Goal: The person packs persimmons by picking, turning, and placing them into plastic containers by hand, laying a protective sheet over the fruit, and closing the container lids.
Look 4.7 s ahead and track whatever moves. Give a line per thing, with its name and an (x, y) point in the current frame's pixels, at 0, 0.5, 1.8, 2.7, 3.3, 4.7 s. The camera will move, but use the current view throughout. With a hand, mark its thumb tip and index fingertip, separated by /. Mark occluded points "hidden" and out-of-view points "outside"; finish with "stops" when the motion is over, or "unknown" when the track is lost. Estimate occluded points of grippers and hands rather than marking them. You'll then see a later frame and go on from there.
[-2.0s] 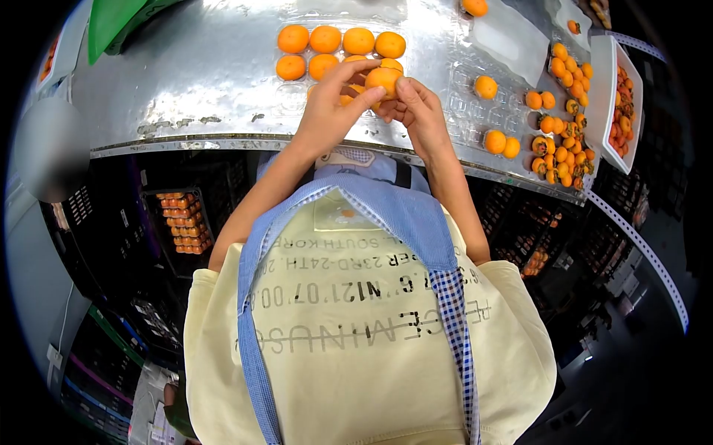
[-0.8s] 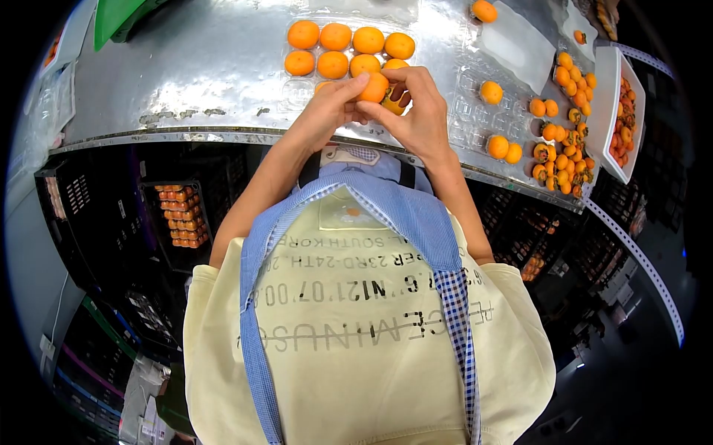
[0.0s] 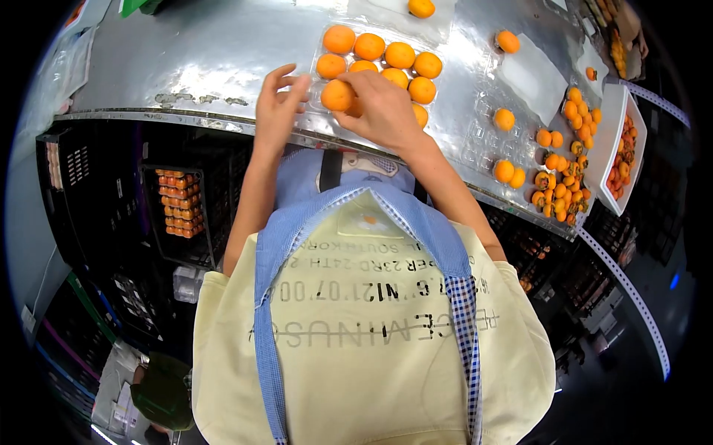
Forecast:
clear plastic clamshell container of persimmons: (378, 80) (378, 80) (380, 81) (370, 84) (229, 30) outside
thin white protective sheet: (401, 18) (401, 18) (382, 74) (373, 77) (234, 22) outside
orange persimmon: (338, 96) (321, 95) (321, 95) (314, 102) (136, 79) outside
orange persimmon: (421, 7) (421, 7) (473, 85) stops
orange persimmon: (418, 116) (418, 116) (418, 116) (411, 125) (226, 76) outside
left hand: (308, 80)/(296, 67) (290, 85)/(290, 76) (314, 55)/(337, 46) (319, 81)/(324, 82) (128, 55)/(144, 38) unknown
right hand: (339, 109)/(347, 83) (327, 108)/(326, 81) (467, 93)/(488, 84) (423, 102)/(412, 107) (257, 42)/(260, 46) outside

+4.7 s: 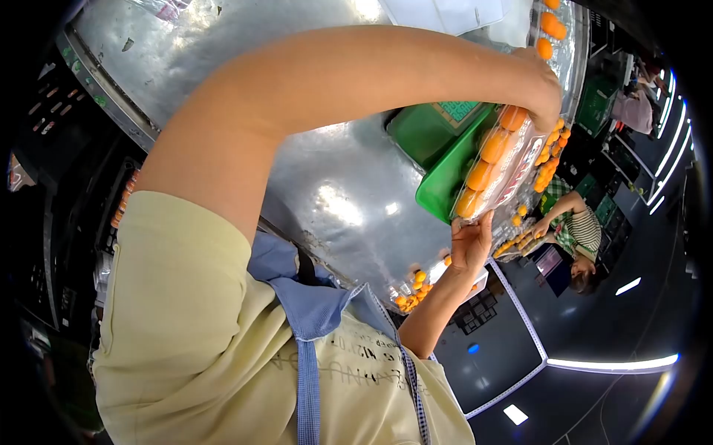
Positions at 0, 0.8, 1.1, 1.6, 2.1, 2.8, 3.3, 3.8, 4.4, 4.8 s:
clear plastic clamshell container of persimmons: (501, 162) (501, 160) (501, 161) (502, 162) (500, 167) (497, 180) (497, 153) (505, 156) (509, 158) (508, 147)
thin white protective sheet: (517, 165) (517, 164) (518, 164) (518, 166) (514, 173) (531, 197) (548, 191) (550, 192) (547, 168) (539, 152)
orange persimmon: (468, 204) (467, 201) (467, 201) (467, 201) (467, 201) (467, 201) (467, 201) (469, 200) (470, 192) (473, 241)
left hand: (544, 131)/(527, 104) (575, 127)/(551, 94) (569, 124)/(547, 95) (558, 118)/(540, 92) (556, 134)/(556, 98) (516, 192)/(561, 190) (588, 201)/(593, 194) (589, 196)/(593, 186) (593, 181)/(600, 179) (591, 164)/(595, 165)
right hand: (491, 214)/(484, 198) (490, 239)/(475, 227) (481, 237)/(474, 226) (474, 233)/(470, 225) (487, 233)/(468, 222) (517, 252)/(506, 236) (504, 235)/(508, 223) (479, 226)/(496, 219) (464, 215)/(493, 215) (470, 261)/(485, 253)

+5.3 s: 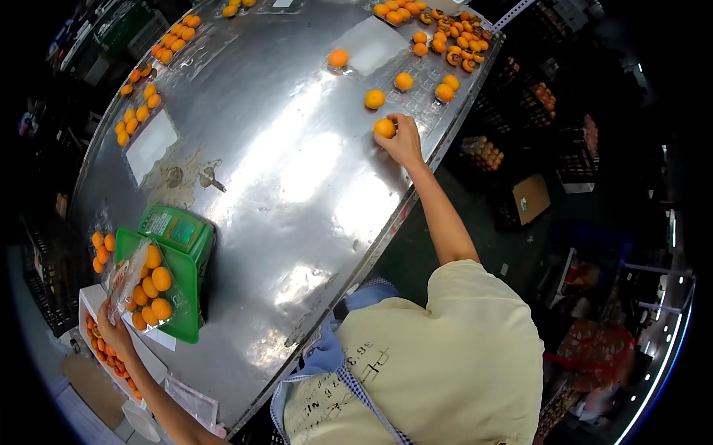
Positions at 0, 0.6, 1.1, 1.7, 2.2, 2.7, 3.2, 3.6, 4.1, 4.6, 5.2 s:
thin white protective sheet: (127, 278) (128, 288) (128, 291) (130, 287) (137, 288) stops
orange persimmon with leafy calyx: (420, 49) (420, 49) (421, 37) (349, 96) (321, 156) (342, 145) (367, 143) (395, 117) outside outside hidden
left hand: (112, 314)/(106, 300) (123, 323)/(111, 304) (120, 320)/(108, 301) (122, 319)/(110, 305) (151, 335)/(127, 312) (208, 327)/(192, 315) (300, 263)/(293, 249) (333, 217)/(328, 205) (326, 138)/(314, 132) (323, 140)/(311, 136) (323, 142)/(312, 139)
right hand: (379, 135)/(390, 118) (416, 59)/(427, 57) (412, 36)/(423, 36) (350, 113)/(346, 80) (322, 175)/(313, 143) (355, 126)/(329, 127) (370, 144)/(359, 127) (398, 123)/(388, 108) outside outside (421, 1)/outside

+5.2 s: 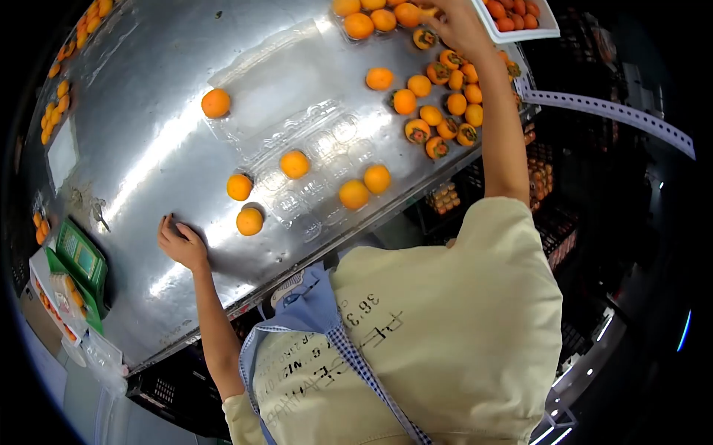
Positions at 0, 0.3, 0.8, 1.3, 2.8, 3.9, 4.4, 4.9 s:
clear plastic clamshell container of persimmons: (69, 296) (69, 296) (69, 296) (69, 296) (69, 293) (72, 279) stops
thin white protective sheet: (62, 296) (62, 296) (62, 296) (62, 296) (65, 293) (55, 267) stops
small orange persimmon with leafy calyx: (430, 115) (430, 115) (452, 120) (267, 263) (148, 319) (103, 321) (85, 313) (88, 310)
left hand: (178, 224)/(169, 216) (179, 225)/(170, 217) (178, 225)/(168, 218) (202, 288)/(190, 279) (78, 331)/(68, 333) (46, 307)/(45, 305) stops
right hand: (420, 17)/(420, 2) (440, 122)/(438, 102) (463, 136)/(452, 104) (285, 271)/(238, 286) (143, 334)/(141, 317) (104, 337)/(95, 321) (88, 325)/(78, 318) (91, 322)/(81, 314)

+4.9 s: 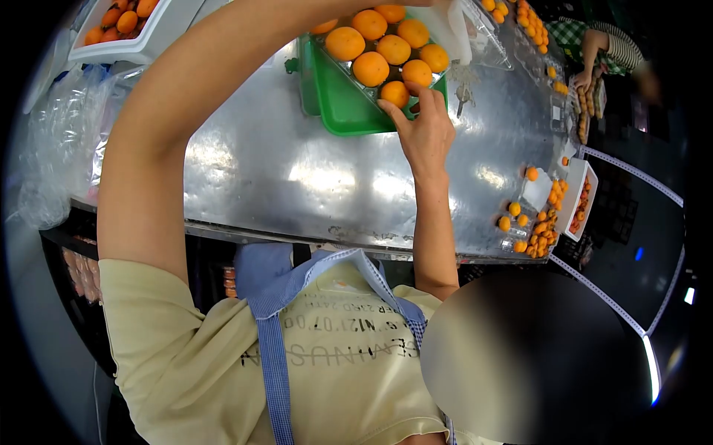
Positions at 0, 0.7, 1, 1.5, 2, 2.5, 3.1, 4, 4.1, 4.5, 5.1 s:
clear plastic clamshell container of persimmons: (381, 44) (386, 51) (371, 41) (371, 41) (371, 41) (371, 41) (375, 44) (438, 210) (439, 214) (451, 225) (461, 229)
thin white protective sheet: (455, 28) (396, 41) (380, 29) (380, 29) (380, 29) (380, 29) (386, 34) (449, 214) (451, 219) (466, 234) (462, 219)
orange persimmon: (322, 26) (322, 26) (322, 26) (322, 26) (322, 26) (322, 26) (321, 20) (407, 229) (410, 233) (416, 241) (416, 241)
small orange persimmon with leafy calyx: (393, 95) (395, 96) (395, 96) (395, 96) (395, 96) (395, 96) (397, 94) (455, 241) (456, 242) (460, 236) (460, 236)
left hand: outside (327, 44)/(331, 5) (207, 75)/(222, 74) (222, 99)/(230, 98) (228, 98)/(233, 99) outside outside/(315, 5) (416, 228)/(403, 215) (420, 238)/(405, 222) (428, 238)/(439, 207) (473, 140)/(469, 129)
right hand: (384, 106)/(411, 89) (373, 175)/(374, 171) (361, 175)/(367, 178) (362, 169)/(369, 176) (365, 170)/(371, 176) (460, 100)/(445, 100) (423, 79)/(418, 83) (474, 233)/(472, 220) (474, 234)/(473, 221) (505, 234)/(489, 222) (497, 210)/(502, 196)

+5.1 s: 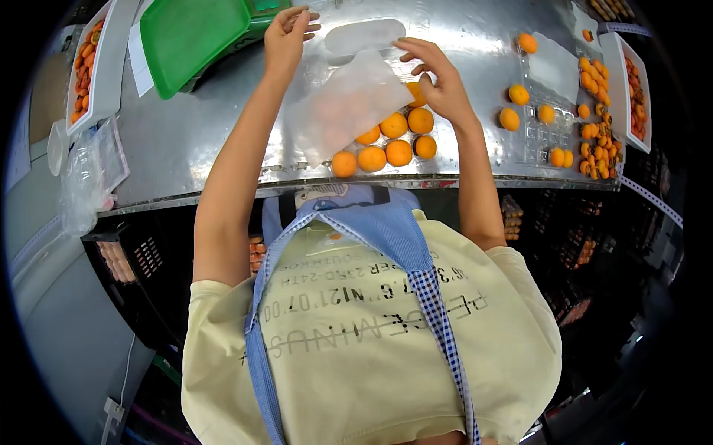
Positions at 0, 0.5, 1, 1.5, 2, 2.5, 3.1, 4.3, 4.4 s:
clear plastic clamshell container of persimmons: (381, 128) (377, 128) (378, 127) (378, 127) (377, 127) (378, 127) (376, 127) (373, 93) (373, 91)
thin white protective sheet: (348, 108) (333, 116) (351, 45) (356, 43) (356, 43) (357, 44) (377, 67) (370, 94) (370, 94)
left hand: (305, 14)/(308, 9) (307, 18)/(312, 17) (284, 10)/(311, 14) (318, 28)/(312, 20) (317, 27)/(312, 19) (318, 29)/(312, 20) (319, 78)/(315, 71) (337, 134)/(338, 134) (340, 129)/(344, 131)
right hand: (424, 79)/(397, 50) (377, 79)/(366, 71) (401, 26)/(407, 29) (399, 28)/(405, 32) (406, 13)/(421, 6) (406, 14)/(414, 7) (442, 55)/(446, 47) (422, 130)/(422, 127) (423, 130)/(422, 127)

